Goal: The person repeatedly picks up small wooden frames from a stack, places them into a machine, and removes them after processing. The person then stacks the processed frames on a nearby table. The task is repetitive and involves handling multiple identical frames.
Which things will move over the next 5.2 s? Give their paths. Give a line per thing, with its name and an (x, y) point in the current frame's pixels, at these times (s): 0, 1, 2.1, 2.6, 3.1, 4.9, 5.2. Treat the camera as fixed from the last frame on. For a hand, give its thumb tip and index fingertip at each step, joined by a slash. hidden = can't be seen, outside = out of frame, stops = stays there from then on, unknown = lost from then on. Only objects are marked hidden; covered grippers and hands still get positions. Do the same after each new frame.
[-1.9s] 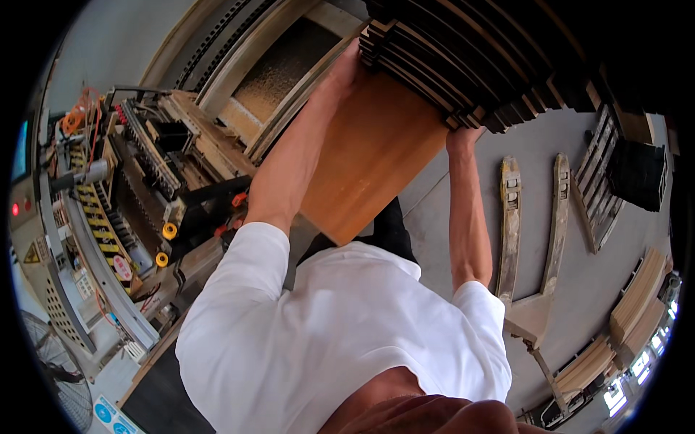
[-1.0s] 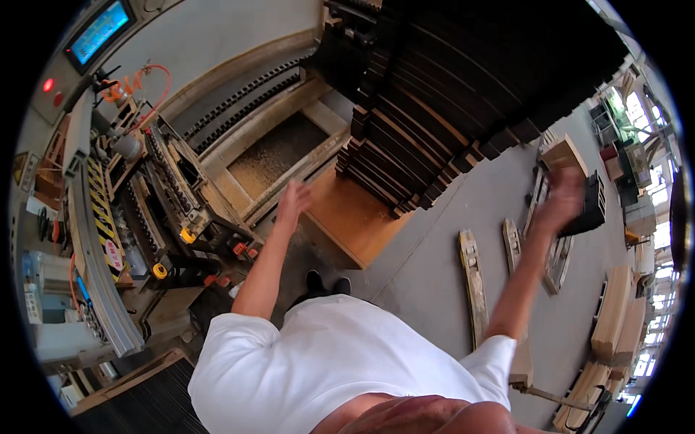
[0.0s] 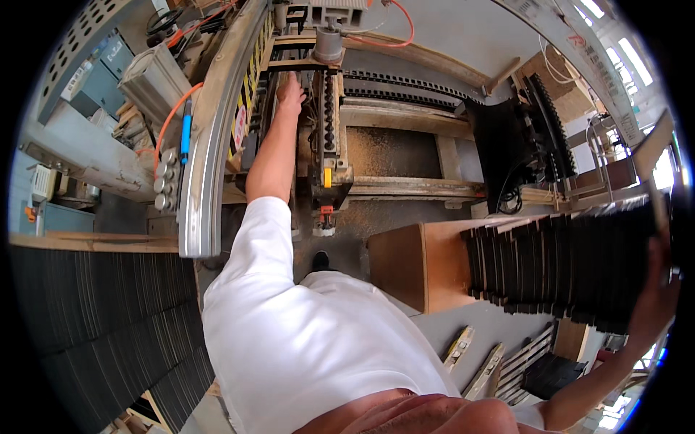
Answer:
small wooden frame: (301, 54) (298, 118) (260, 270) (265, 264) (273, 259) (250, 274) (221, 347)
small wooden frame: (657, 184) (309, 107) (293, 63) (289, 52) stops
left hand: (301, 74)/(305, 81) (287, 142)/(290, 134) (251, 291)/(253, 283) (257, 289)/(259, 283) (265, 282)/(267, 277) (258, 290)/(255, 291) (220, 366)/(216, 359)
right hand: (648, 266)/(654, 239) (306, 135)/(303, 126) (287, 78)/(281, 73) (289, 67)/(284, 63) (286, 65)/(280, 59) (297, 67)/(289, 57) (297, 65)/(288, 53)

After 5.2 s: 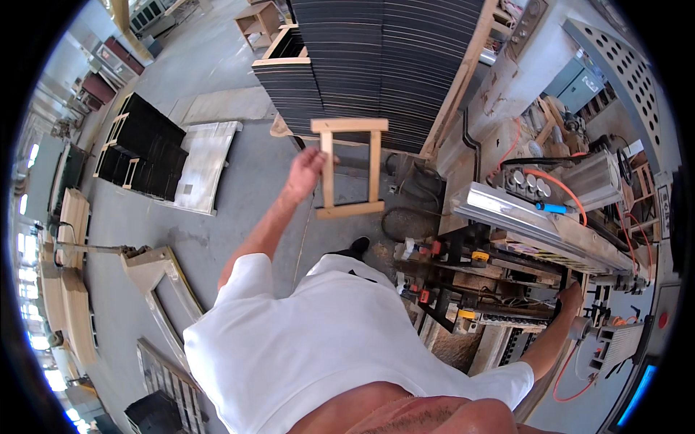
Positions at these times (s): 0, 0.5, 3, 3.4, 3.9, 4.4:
small wooden frame: (350, 167) (257, 55) (287, 46) stops
small wooden frame: (574, 291) (574, 294) (574, 294) (569, 297) (532, 298) (519, 292)
small wooden frame: hidden hidden hidden outside (519, 351) (529, 303)
left hand: (323, 153)/(331, 152) (233, 47)/(244, 49) (528, 296)/(524, 298) (564, 294)/(555, 297) (516, 294)/(518, 296) (504, 284)/(506, 288)
right hand: (560, 297)/(572, 290) (576, 284)/(584, 284) unknown

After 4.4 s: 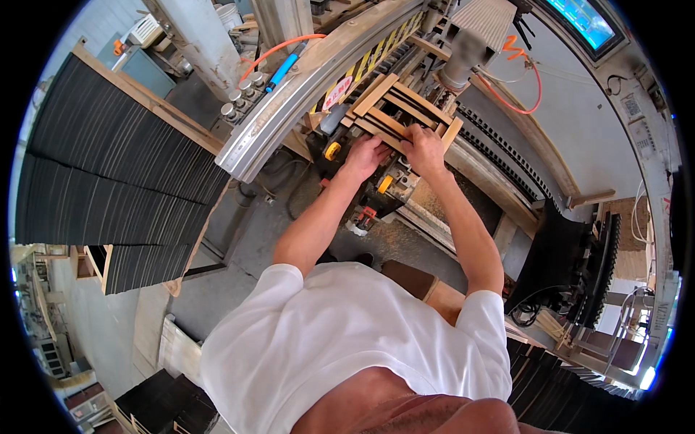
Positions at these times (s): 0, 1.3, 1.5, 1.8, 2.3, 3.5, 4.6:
small wooden frame: (391, 122) (292, 213) (300, 209) (314, 204) (311, 215) (112, 293) (95, 256)
small wooden frame: (408, 113) (429, 61) stops
left hand: (379, 134)/(385, 132) (277, 224)/(282, 220) (287, 220)/(291, 218) (299, 213)/(303, 212) (303, 221)/(306, 218) (106, 316)/(108, 304) (192, 237)/(195, 230)
right hand: (406, 143)/(410, 136) (426, 74)/(423, 72) (426, 72)/(423, 71) (425, 75)/(426, 71) (424, 69)/(424, 64) (397, 56)/(405, 53) (381, 245)/(389, 229)

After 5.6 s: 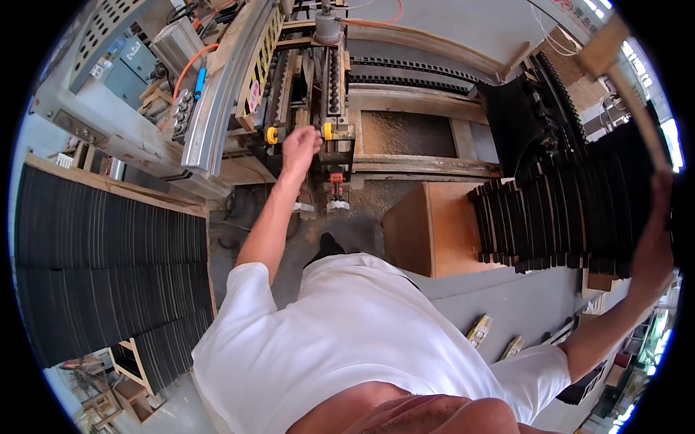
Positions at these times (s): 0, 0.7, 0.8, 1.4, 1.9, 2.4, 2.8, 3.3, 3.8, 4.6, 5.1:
small wooden frame: (303, 35) (298, 39) (297, 40) (300, 73) (297, 99) (297, 162) (279, 195) (285, 194) (292, 188) (255, 232) (179, 376)
small wooden frame: (630, 98) (455, 117) (448, 111) (313, 66) (303, 63) (299, 53) (298, 41) (296, 37) (291, 38) (297, 36) (291, 35)
left hand: (312, 131)/(314, 128) (290, 48)/(295, 57) (290, 48)/(294, 55) (303, 97)/(305, 92) (290, 115)/(293, 112) (289, 194)/(292, 185) (271, 221)/(275, 215) (275, 215)/(282, 212) (284, 205)/(287, 205) (262, 246)/(260, 246) (187, 408)/(182, 397)
right hand: (655, 198)/(661, 182) (463, 136)/(464, 131) (456, 130)/(457, 124) (327, 83)/(328, 78) (315, 79)/(312, 72) (309, 66)/(305, 62) (306, 51)/(304, 51) (295, 49)/(293, 50) (299, 44)/(294, 45) (299, 43)/(296, 40) (273, 41)/(279, 35)

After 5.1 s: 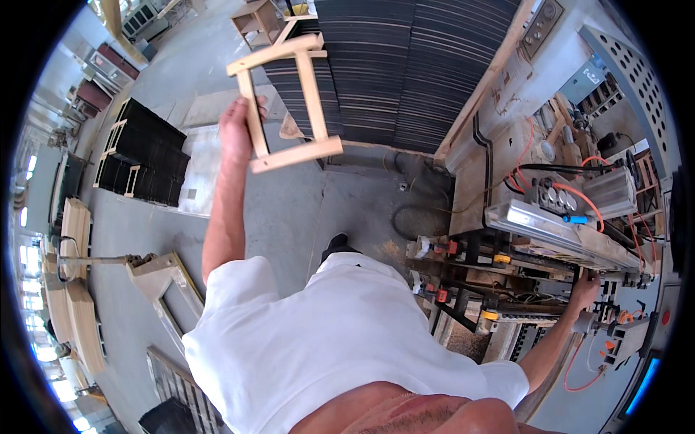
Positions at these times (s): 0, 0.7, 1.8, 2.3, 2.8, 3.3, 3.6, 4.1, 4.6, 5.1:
small wooden frame: (283, 103) (314, 37) (303, 40) stops
small wooden frame: (586, 286) (583, 298) (583, 298) (583, 298) (583, 298) (571, 298) (555, 299) (545, 298) (483, 300) (442, 259)
small wooden frame: hidden hidden hidden hidden hidden (518, 404) (549, 335) (550, 296) (559, 288) (573, 289)
left hand: (244, 101)/(258, 97) (295, 24)/(290, 29) (425, 208)/(434, 205) (491, 317)/(495, 314) (570, 287)/(561, 286) (560, 282)/(555, 283) (534, 285)/(533, 288) (527, 282)/(529, 284) (448, 273)/(456, 274) (414, 236)/(419, 239)
right hand: (587, 268)/(590, 274) (421, 255)/(427, 255) outside unknown

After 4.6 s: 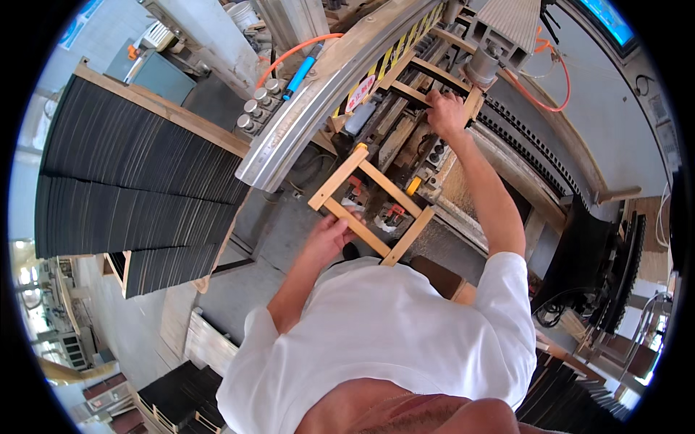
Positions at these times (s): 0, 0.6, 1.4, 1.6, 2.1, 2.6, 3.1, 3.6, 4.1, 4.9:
small wooden frame: (371, 206) (324, 224) (337, 210) (346, 207) (349, 208) (350, 212) (347, 219) stops
small wooden frame: (432, 86) (444, 66) (439, 53) (440, 51) (453, 52) (450, 50) (443, 55) (437, 59) (450, 61) (450, 61)
left hand: (345, 221)/(353, 209) (305, 233)/(314, 227) (319, 222)/(325, 221) (323, 218)/(329, 216) (319, 216)/(324, 215) (320, 220)/(325, 219) (318, 226)/(324, 227) (327, 229)/(332, 229) (327, 225)/(332, 227) (335, 229)/(336, 229)
right hand: (432, 110)/(430, 100) (440, 84)/(437, 72) (438, 63)/(434, 61) (444, 60)/(440, 56) (429, 53)/(424, 47) (429, 59)/(425, 53) (419, 53)/(412, 43) (434, 59)/(431, 51) (489, 108)/(495, 95) (446, 120)/(443, 110)

